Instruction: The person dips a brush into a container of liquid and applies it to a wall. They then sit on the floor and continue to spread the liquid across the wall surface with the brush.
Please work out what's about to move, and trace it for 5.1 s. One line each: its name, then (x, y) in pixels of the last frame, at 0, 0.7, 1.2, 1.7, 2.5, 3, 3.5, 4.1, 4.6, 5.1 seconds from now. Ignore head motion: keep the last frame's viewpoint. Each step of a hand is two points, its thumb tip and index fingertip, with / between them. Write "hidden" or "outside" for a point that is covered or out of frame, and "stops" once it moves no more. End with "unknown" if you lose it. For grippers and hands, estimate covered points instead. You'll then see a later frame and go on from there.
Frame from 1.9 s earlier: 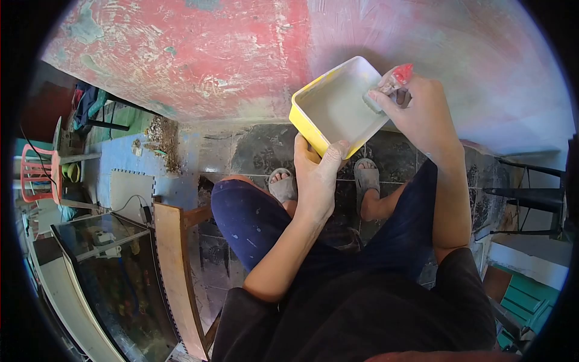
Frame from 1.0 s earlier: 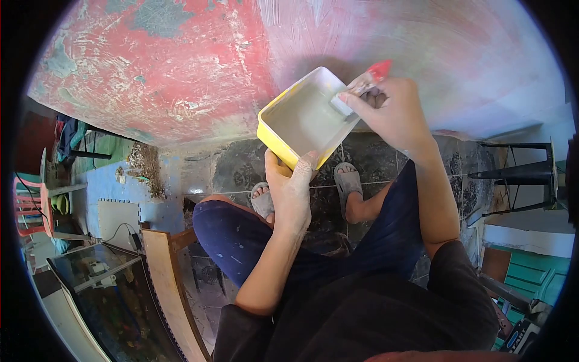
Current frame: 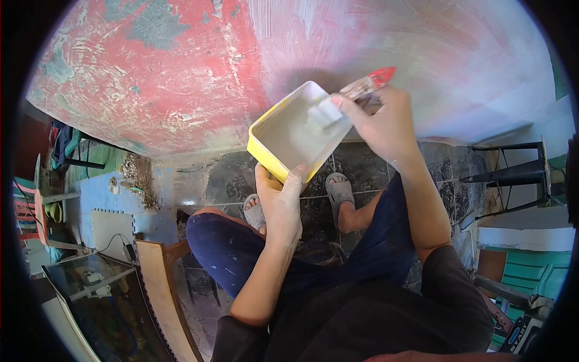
yellow plastic paint container: (300, 132) (295, 135) (289, 136) (280, 136) (287, 134) (288, 137) (289, 138) (284, 136) (261, 141) (228, 147)
paintbrush with red-tipped handle: (349, 97) (348, 99) (340, 95) (328, 98) (342, 100) (340, 104) (339, 99) (334, 100) (304, 97) (273, 98)
left hand: (297, 166)/(284, 151) (293, 167)/(282, 153) (287, 168)/(275, 155) (284, 171)/(271, 156) (284, 170)/(277, 155) (285, 169)/(280, 156) (285, 169)/(279, 157) (280, 167)/(278, 156) (265, 168)/(259, 158) (241, 172)/(236, 167)
right hand: (336, 105)/(345, 102) (331, 107)/(340, 105) (329, 98)/(335, 97) (320, 107)/(330, 106) (328, 105)/(336, 105) (330, 104)/(338, 102) (334, 99)/(339, 100) (326, 99)/(330, 100) (300, 96)/(301, 97) (266, 94)/(269, 98)

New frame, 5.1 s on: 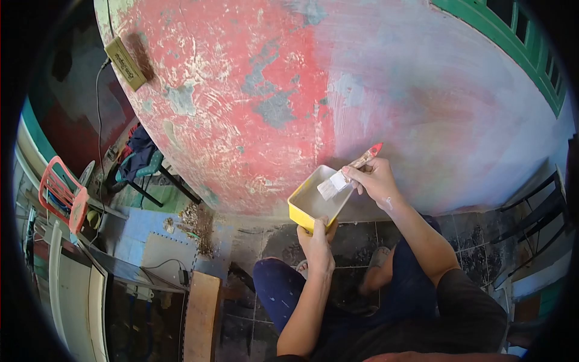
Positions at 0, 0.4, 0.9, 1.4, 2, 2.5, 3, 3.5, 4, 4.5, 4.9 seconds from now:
yellow plastic paint container: (319, 198) (319, 196) (330, 204) (379, 216) (383, 238) (377, 243) stops
paintbrush with red-tipped handle: (348, 172) (348, 167) (350, 175) (394, 201) (397, 242) (389, 243) (386, 244) (396, 241) (398, 244) (401, 245) (402, 245)
left hand: (323, 217)/(317, 216) (320, 215)/(316, 212) (324, 219)/(327, 216) (361, 231)/(363, 228) (372, 248)/(373, 245) (363, 258)/(364, 252) (348, 231)/(345, 234) (365, 209)/(357, 203) (356, 214)/(350, 207) (354, 212)/(348, 207) (356, 206)/(351, 200)
right hand: (345, 169)/(345, 172) (348, 163)/(346, 165) (346, 173)/(351, 180) (395, 196)/(399, 200) (398, 241)/(399, 242) (389, 241)/(391, 244) (384, 241)/(387, 244) (393, 238)/(396, 244) (394, 243)/(396, 247) (399, 244)/(400, 247) (401, 245)/(402, 247)

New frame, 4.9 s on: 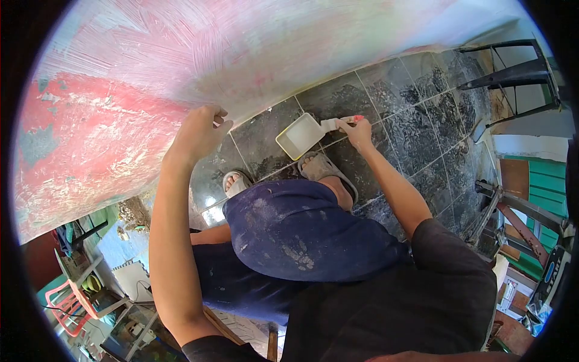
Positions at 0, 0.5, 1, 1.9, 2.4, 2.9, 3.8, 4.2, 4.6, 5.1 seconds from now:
paintbrush with red-tipped handle: (340, 122) (340, 123) (335, 124) (330, 127) (331, 126) (343, 124) (324, 139) (327, 121) (327, 82) (332, 76)
left hand: (229, 122)/(221, 113) (222, 125)/(216, 117) (215, 121)/(211, 111) outside outside outside (149, 136)/(149, 143) (158, 140)/(157, 147) (154, 149)/(150, 160) (156, 152)/(153, 160)
right hand: (338, 123)/(342, 124) (337, 122)/(340, 123) (334, 124)/(338, 125) (327, 126)/(330, 127) (329, 125)/(331, 124) (344, 122)/(343, 123) (341, 142)/(331, 145) (326, 134)/(323, 131) (323, 89)/(325, 83) (334, 84)/(334, 79)

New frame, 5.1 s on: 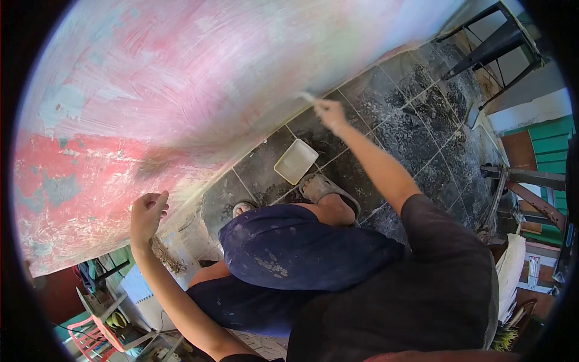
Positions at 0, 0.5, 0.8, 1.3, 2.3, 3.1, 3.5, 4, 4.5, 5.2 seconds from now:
paintbrush with red-tipped handle: (312, 100) (265, 142) (338, 93) (266, 135) (341, 87) (320, 102) (273, 130) (291, 121) (329, 97) (315, 90)
left hand: (166, 192)/(164, 199) (152, 184)/(151, 196) (101, 176)/(89, 194) (134, 143)/(67, 166) (134, 144)/(70, 162) stops
right hand: (315, 107)/(315, 103) (270, 145)/(269, 141) (335, 100)/(334, 97) (270, 142)/(269, 136) (338, 92)/(339, 87) (316, 107)/(316, 102) (274, 135)/(273, 131) (288, 125)/(285, 127) (328, 100)/(327, 100) (317, 95)/(316, 91)

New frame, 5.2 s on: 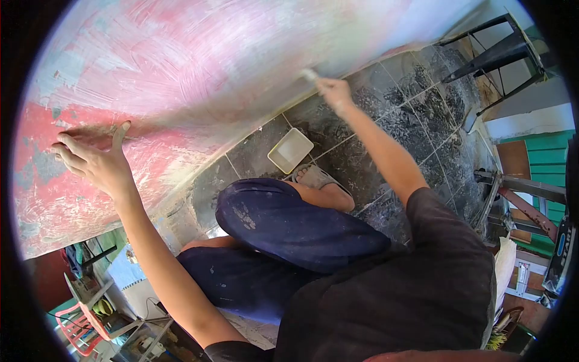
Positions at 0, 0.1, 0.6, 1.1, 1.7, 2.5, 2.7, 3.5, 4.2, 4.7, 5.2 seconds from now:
paintbrush with red-tipped handle: (316, 80) (351, 68) (234, 132) (320, 71) (331, 69) (356, 60) (305, 72) (304, 81) (307, 90) (291, 133) (284, 151)
right hand: (317, 84)/(317, 81) (347, 68)/(347, 68) (238, 138)/(237, 133) (318, 75)/(317, 78) (331, 70)/(331, 72) (353, 64)/(352, 67) (304, 74)/(303, 83) (302, 86)/(302, 93) (305, 92)/(305, 96) (293, 135)/(298, 134) (294, 154)/(295, 154)

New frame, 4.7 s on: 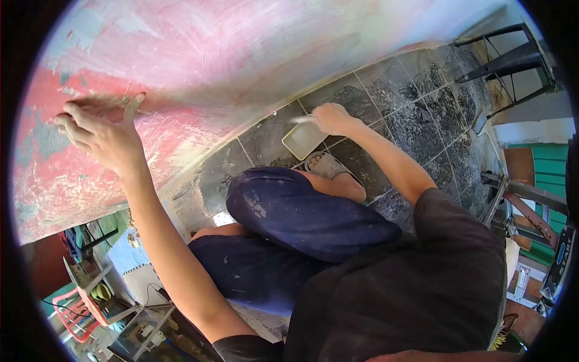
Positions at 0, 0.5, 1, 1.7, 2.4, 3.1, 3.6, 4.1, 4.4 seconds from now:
paintbrush with red-tipped handle: (309, 119) (299, 137) (312, 134) (320, 131) (334, 125) (331, 124) (339, 119) (335, 124) (343, 119)
right hand: (312, 120)/(316, 120) (309, 141)/(310, 140) (315, 133)/(317, 128) (318, 129)/(327, 123) (336, 122)/(343, 120) (329, 123)/(336, 123) (339, 120)/(346, 119) (335, 124)/(343, 123) (345, 119)/(353, 120)

